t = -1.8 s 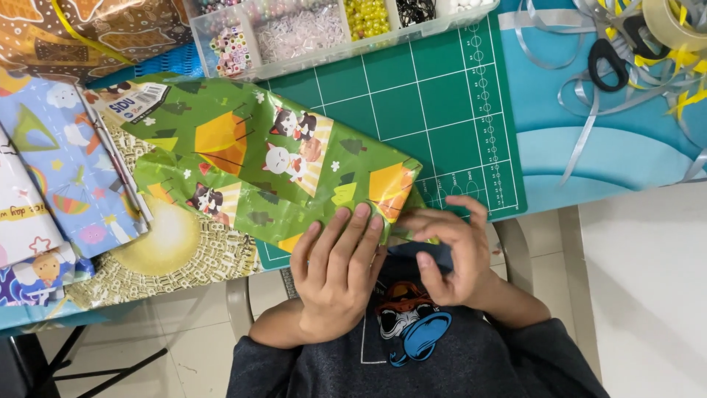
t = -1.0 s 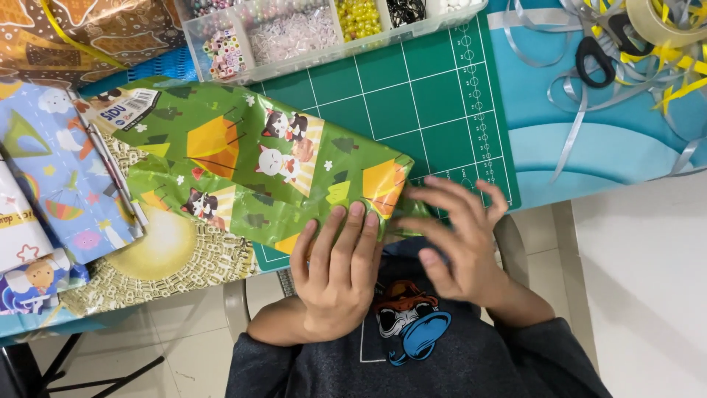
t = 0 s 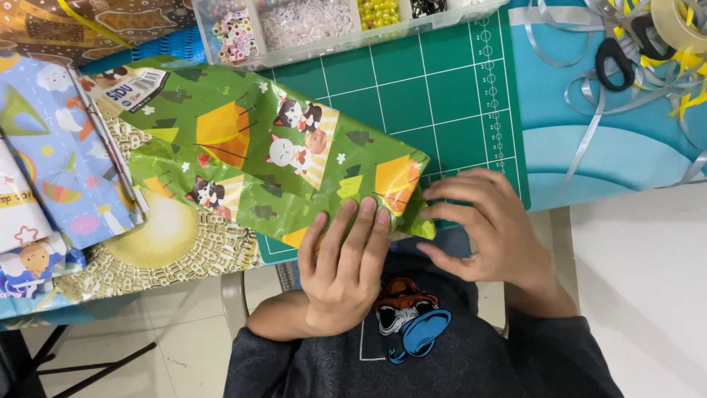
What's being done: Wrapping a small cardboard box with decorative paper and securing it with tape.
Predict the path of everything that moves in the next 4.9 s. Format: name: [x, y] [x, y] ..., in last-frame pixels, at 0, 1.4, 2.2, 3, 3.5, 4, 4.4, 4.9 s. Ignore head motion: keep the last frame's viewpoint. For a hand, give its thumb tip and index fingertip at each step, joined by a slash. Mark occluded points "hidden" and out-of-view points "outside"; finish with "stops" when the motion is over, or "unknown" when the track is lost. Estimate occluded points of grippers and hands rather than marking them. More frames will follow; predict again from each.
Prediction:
left hand: [378, 225]/[385, 214] [378, 227]/[385, 214] [381, 227]/[387, 214] [382, 226]/[387, 213] [380, 230]/[387, 212] [388, 226]/[384, 219] [384, 231]/[374, 227] [381, 237]/[382, 238]
right hand: [416, 245]/[424, 211] [429, 232]/[435, 222] [435, 239]/[457, 230] [436, 220]/[461, 198] [443, 233]/[454, 212] [432, 231]/[427, 221] [419, 237]/[418, 222] [427, 228]/[418, 223]

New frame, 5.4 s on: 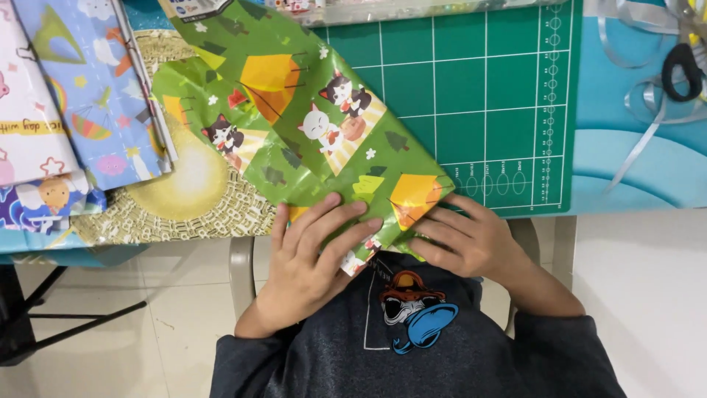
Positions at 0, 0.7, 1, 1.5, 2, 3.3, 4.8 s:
box in green cat-print wrapping paper: [327, 151] [325, 147] [324, 148] [324, 151] [328, 147] [331, 133] [329, 139]
roll of clear tape: hidden hidden hidden hidden hidden outside [491, 321]
left hand: [374, 241]/[380, 218] [368, 247]/[378, 222] [377, 243]/[373, 218] [373, 237]/[374, 219] [386, 235]/[378, 217] [392, 214]/[396, 219] [483, 373]/[487, 261]
right hand: [413, 241]/[410, 241] [410, 235]/[406, 226] [413, 229]/[403, 235] [408, 241]/[403, 235] [409, 229]/[423, 220] outside [493, 372]/[486, 329]

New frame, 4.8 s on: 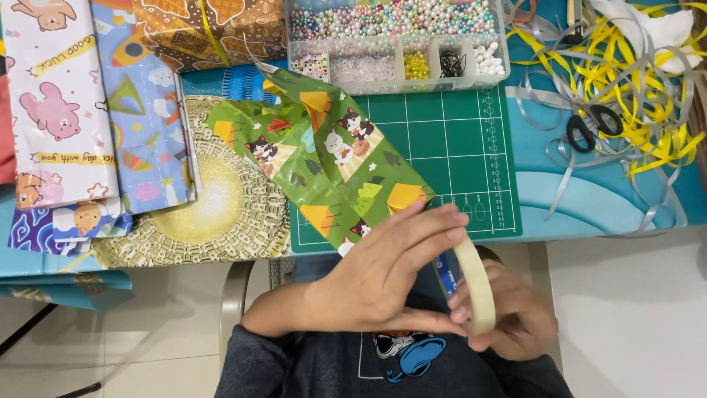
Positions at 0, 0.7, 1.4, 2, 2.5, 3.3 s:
black-handled scissors: [588, 122] [588, 122] [588, 122] [588, 122] [583, 125] [576, 271]
left hand: [464, 335]/[455, 232] [477, 349]/[467, 240] [483, 292]/[499, 200] [486, 272]/[503, 198] [491, 268]/[508, 191] [483, 289]/[501, 204]
right hand: [474, 346]/[466, 312] [469, 244]/[471, 234] [519, 201]/[517, 199] [515, 190]/[541, 170] [586, 148]/[607, 118] [579, 328]/[539, 265]

